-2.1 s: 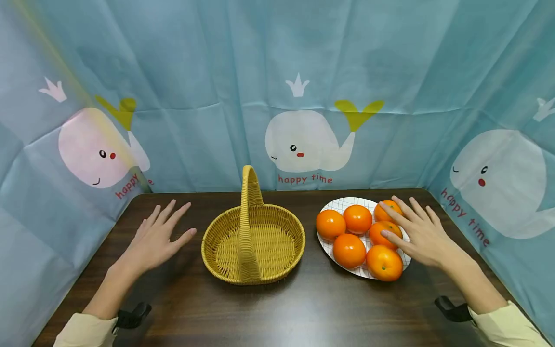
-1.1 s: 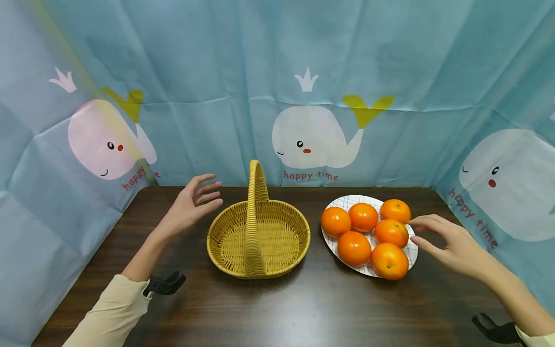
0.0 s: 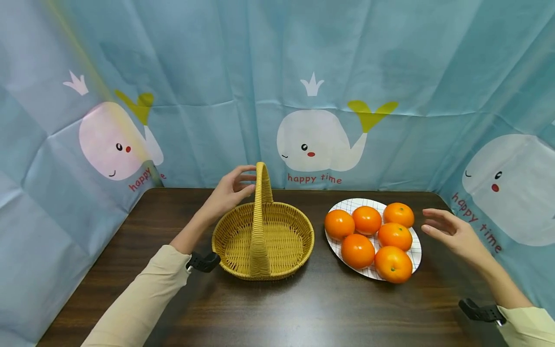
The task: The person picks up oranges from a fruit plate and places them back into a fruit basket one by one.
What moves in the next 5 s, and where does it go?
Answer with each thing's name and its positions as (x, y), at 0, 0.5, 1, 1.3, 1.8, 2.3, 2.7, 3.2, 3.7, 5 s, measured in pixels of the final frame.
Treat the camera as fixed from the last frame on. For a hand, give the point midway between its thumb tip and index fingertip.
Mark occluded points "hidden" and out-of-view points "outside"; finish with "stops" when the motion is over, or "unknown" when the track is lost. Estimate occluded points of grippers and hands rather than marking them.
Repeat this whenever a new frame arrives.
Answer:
orange: (398, 215) (398, 215) (398, 215) (399, 215) (410, 207) (387, 200) (362, 202) (333, 202) (307, 217) (288, 243)
left hand: (251, 178) (255, 176) (225, 217) (218, 238) stops
right hand: (421, 222) (407, 211) (399, 212) (398, 212) (412, 203) (390, 198) (363, 198) (332, 199) (303, 215) (311, 227)

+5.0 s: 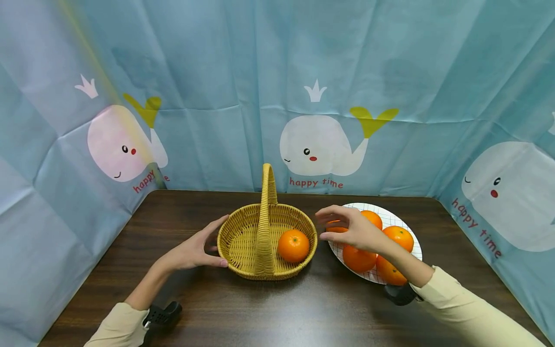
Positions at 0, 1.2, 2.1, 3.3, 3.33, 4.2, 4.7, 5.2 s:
orange: (397, 240) (397, 240) (397, 239) (386, 207) (384, 207) (331, 201) (303, 204) (289, 212)
right hand: (314, 229) (393, 226) (395, 235) (388, 201) (386, 201) (329, 196) (298, 200) (282, 208)

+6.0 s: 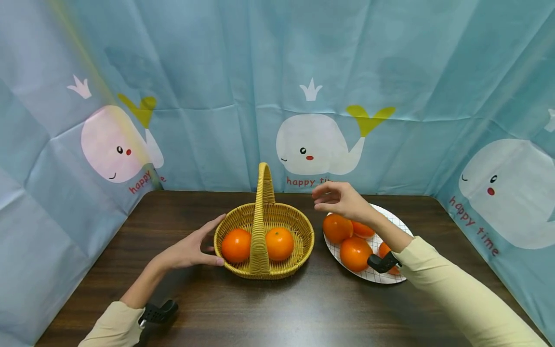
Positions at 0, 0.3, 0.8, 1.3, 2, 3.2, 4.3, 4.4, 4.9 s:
orange: (391, 257) (391, 257) (391, 257) (391, 257) (394, 257) (395, 226) (344, 210) (341, 210) (318, 210)
right hand: (310, 202) (326, 202) (358, 205) (389, 223) (394, 251) (398, 222) (345, 206) (342, 205) (317, 206)

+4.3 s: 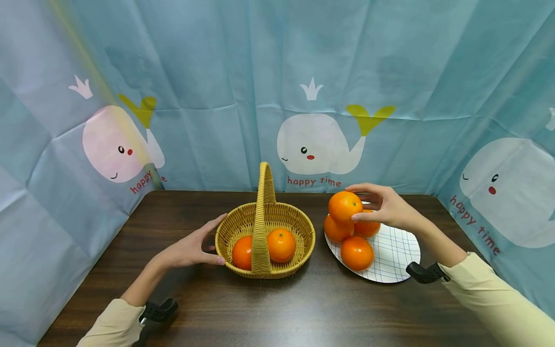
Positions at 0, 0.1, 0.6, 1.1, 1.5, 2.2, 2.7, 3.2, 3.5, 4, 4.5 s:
orange: (345, 208) (342, 208) (319, 208) (304, 216) (300, 220) (248, 224) stops
right hand: (346, 205) (343, 204) (318, 205) (299, 214) (295, 217) (332, 215) (361, 216) (374, 216) (372, 215) (360, 218) (362, 221)

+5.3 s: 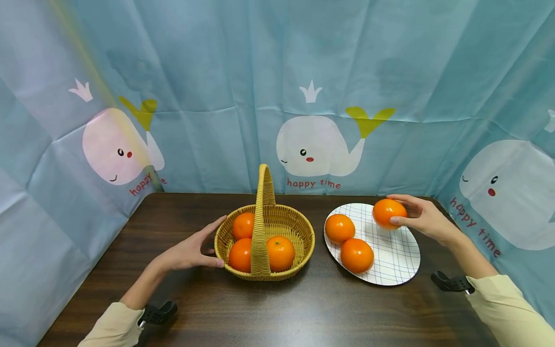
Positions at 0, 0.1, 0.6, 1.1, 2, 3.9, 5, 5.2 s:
orange: (389, 214) (389, 212) (368, 205) (340, 203) (308, 211) (275, 227) stops
right hand: (388, 209) (388, 207) (366, 200) (336, 201) (301, 211) (306, 214) (344, 216) (344, 214)

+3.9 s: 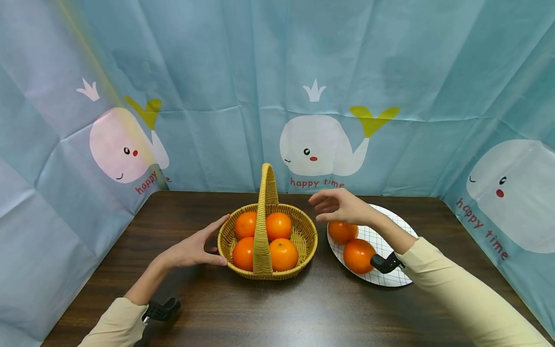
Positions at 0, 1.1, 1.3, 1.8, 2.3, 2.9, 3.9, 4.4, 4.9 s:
orange: (343, 230) (343, 230) (343, 230) (343, 230) (343, 228) (348, 221) (328, 211) (309, 219) (301, 226)
right hand: (308, 213) (347, 216) (348, 214) (339, 221) (337, 225) (345, 220) (326, 208) (305, 217) (299, 221)

